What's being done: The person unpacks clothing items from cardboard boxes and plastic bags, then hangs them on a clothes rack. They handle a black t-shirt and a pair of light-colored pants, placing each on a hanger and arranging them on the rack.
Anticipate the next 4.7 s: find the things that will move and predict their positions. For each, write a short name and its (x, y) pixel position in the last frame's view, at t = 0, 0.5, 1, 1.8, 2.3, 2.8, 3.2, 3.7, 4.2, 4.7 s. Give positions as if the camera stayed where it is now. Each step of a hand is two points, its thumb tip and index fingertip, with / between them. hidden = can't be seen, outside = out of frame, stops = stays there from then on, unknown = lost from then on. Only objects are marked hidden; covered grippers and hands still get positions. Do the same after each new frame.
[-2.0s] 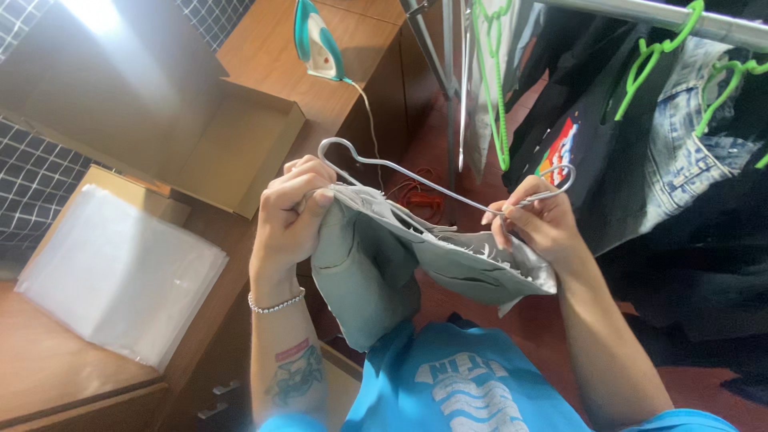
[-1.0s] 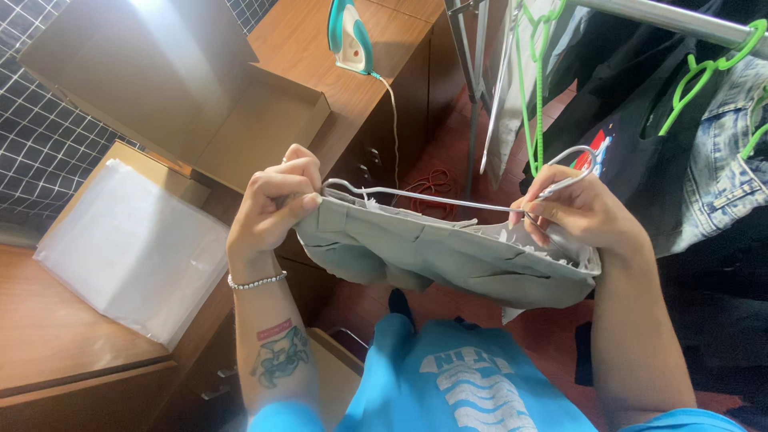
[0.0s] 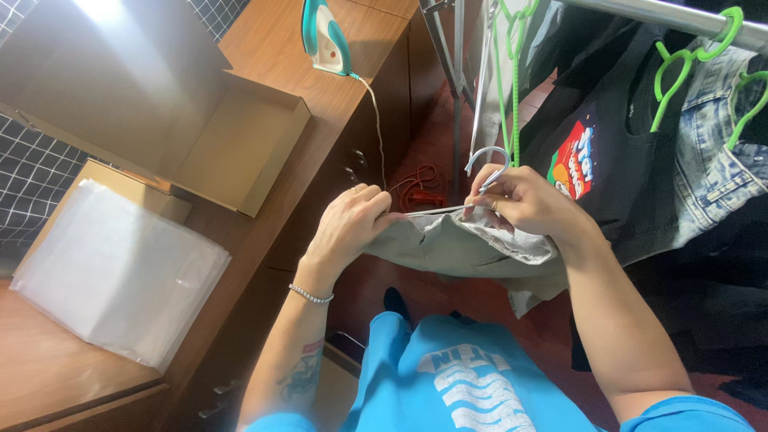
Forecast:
khaki shorts: (458, 248) (453, 249) (442, 248) (420, 222) (415, 251) (419, 246) (400, 241) (423, 246) (426, 238) (445, 260)
white wire hanger: (464, 204) (453, 202) (474, 194) (445, 192) (428, 192) (437, 198) (419, 210) (448, 189) (438, 187) (466, 201)
left hand: (406, 218)/(380, 218) (426, 184)/(388, 193) (424, 227)/(394, 227) (385, 213)/(369, 223) (371, 214)/(361, 227) (344, 222)/(339, 241) (322, 198)/(326, 208) (387, 234)/(366, 227) (379, 221)/(350, 230) (374, 242)/(350, 226)
right hand: (472, 199)/(468, 200) (452, 220)/(445, 219) (467, 199)/(463, 200) (515, 184)/(516, 188) (478, 241)/(477, 198) (494, 227)/(515, 237) (478, 239)/(512, 242) (496, 227)/(530, 239) (501, 257)/(504, 202) (545, 267)/(540, 267)

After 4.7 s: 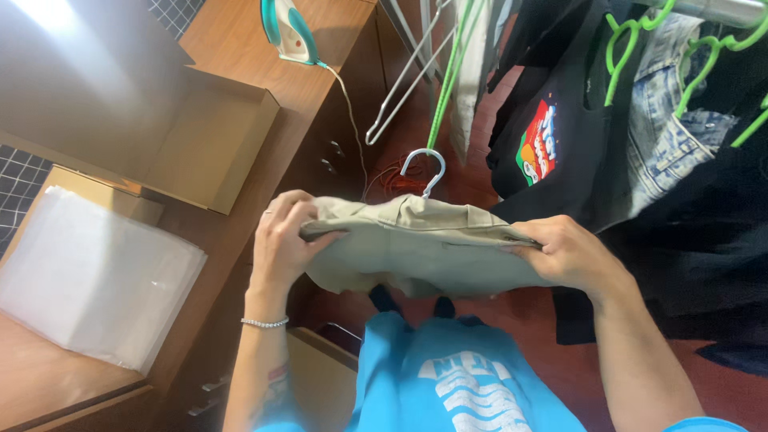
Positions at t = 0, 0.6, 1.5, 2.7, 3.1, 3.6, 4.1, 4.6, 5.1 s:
khaki shorts: (420, 246) (482, 289) (515, 168) (522, 116) (516, 124) (516, 124) (516, 124) hidden hidden
white wire hanger: (426, 186) (499, 224) (617, 13) outside outside hidden hidden hidden hidden
flat cardboard box: (204, 138) (204, 138) (204, 138) (204, 138) (204, 138) (204, 138) (204, 138) (186, 129) (205, 136)
left hand: (342, 232)/(314, 217) (390, 225)/(385, 213) (486, 173)/(486, 131) (465, 172)/(459, 139) (415, 201)/(404, 168) (241, 258)/(229, 242) (114, 223)/(100, 217) (43, 150)/(6, 159) (10, 131)/outside
right hand: (511, 247)/(506, 248) (558, 341)/(527, 300) (540, 152)/(554, 149) (518, 141)/(567, 115) (465, 189)/(464, 176) (300, 211)/(294, 203) (207, 134)/(200, 130) (167, 26)/(164, 2) (131, 11)/(129, 11)

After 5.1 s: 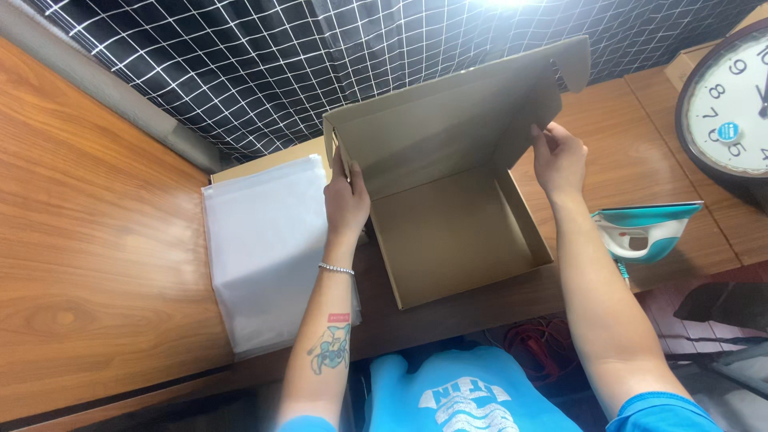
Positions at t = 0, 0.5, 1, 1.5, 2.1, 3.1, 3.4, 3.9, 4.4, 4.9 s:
flat cardboard box: (450, 210) (454, 199) (451, 217) (444, 214) (455, 208) (451, 192) stops
left hand: (352, 165)/(335, 148) (365, 209)/(351, 169) (383, 292)/(363, 256) (378, 304)/(385, 261) (347, 235)/(356, 201) (339, 177)/(342, 161) (340, 175)/(343, 160) (342, 176)/(347, 160) (350, 196)/(349, 175) (350, 190)/(334, 164)
right hand: (536, 130)/(533, 124) (543, 200)/(543, 211) (530, 275)/(550, 234) (529, 274)/(519, 237) (569, 210)/(543, 184) (576, 177)/(563, 157) (573, 173)/(571, 151) (570, 166)/(568, 149) (579, 145)/(553, 147) (563, 166)/(560, 135)

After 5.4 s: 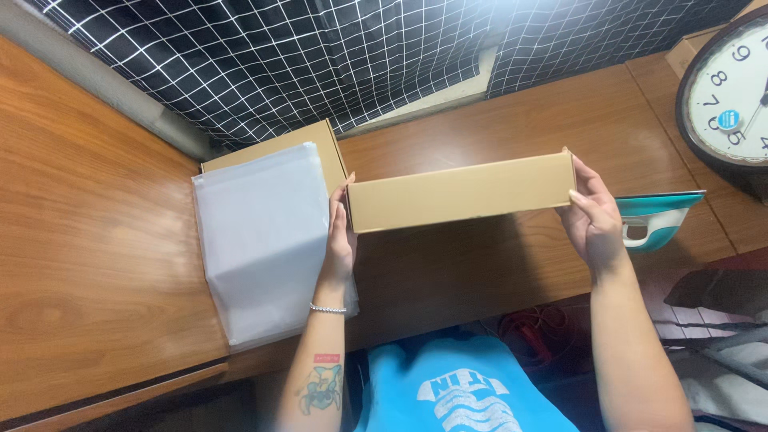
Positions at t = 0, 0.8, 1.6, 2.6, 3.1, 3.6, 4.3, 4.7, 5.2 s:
flat cardboard box: (460, 192) (457, 223) (382, 261) outside outside outside outside stops
left hand: (340, 208)/(349, 178) (406, 252)/(379, 226) (345, 395)/(289, 374) outside outside outside outside outside outside
right hand: (573, 191)/(570, 155) (524, 234)/(534, 212) (459, 253)/(450, 212) outside outside outside outside (268, 429)/(259, 414) (310, 397)/(305, 383)

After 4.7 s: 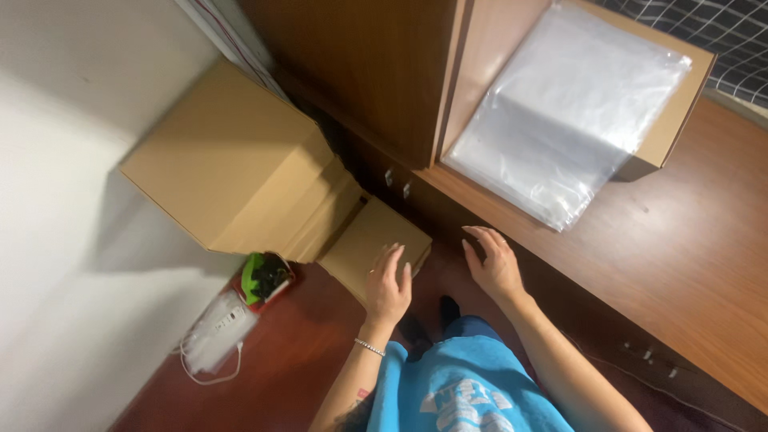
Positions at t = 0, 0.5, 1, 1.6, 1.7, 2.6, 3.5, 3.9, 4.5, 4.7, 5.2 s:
flat cardboard box: (372, 250) (372, 250) (371, 251) (377, 258) (375, 263) (552, 242) outside outside outside outside outside
left hand: (408, 264)/(404, 246) (375, 296)/(356, 290) (362, 286)/(347, 292) (367, 295)/(351, 298) (364, 304)/(349, 307) (469, 268)/(444, 234) (717, 238)/(697, 188) (712, 201)/(694, 166) (672, 208)/(642, 200) (681, 211)/(653, 198) (672, 211)/(626, 204)
right hand: (462, 244)/(465, 228) (428, 252)/(430, 239) (410, 241)/(420, 228) (416, 255)/(419, 236) (417, 258)/(420, 236) (617, 312)/(653, 286) outside outside outside outside outside

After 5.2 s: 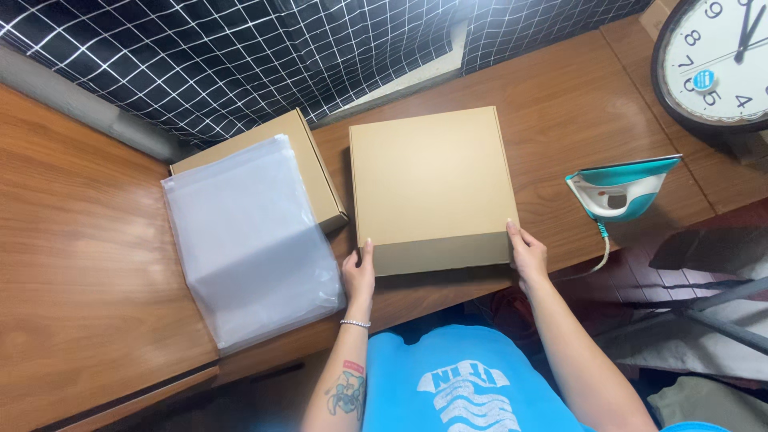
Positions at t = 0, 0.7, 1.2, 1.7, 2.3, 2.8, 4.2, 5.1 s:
flat cardboard box: (432, 186) (434, 186) (433, 180) (415, 186) (416, 185) (418, 181) stops
black t-shirt in plastic bag: hidden hidden (420, 216) (420, 216) (420, 216) (420, 216) (412, 204) (408, 199)
left hand: (371, 243)/(357, 250) (363, 264)/(364, 234) (348, 214)/(342, 197) (290, 68)/(269, 81) (305, 106)/(261, 96) (314, 162)/(314, 185) (354, 245)/(345, 230) (352, 242)/(346, 229)
right hand: (506, 222)/(512, 225) (536, 223)/(525, 230) (504, 218)/(508, 198) (507, 243)/(497, 228) (490, 135)/(486, 139) (505, 135)/(501, 142) (478, 193)/(481, 199) (473, 180)/(474, 181)

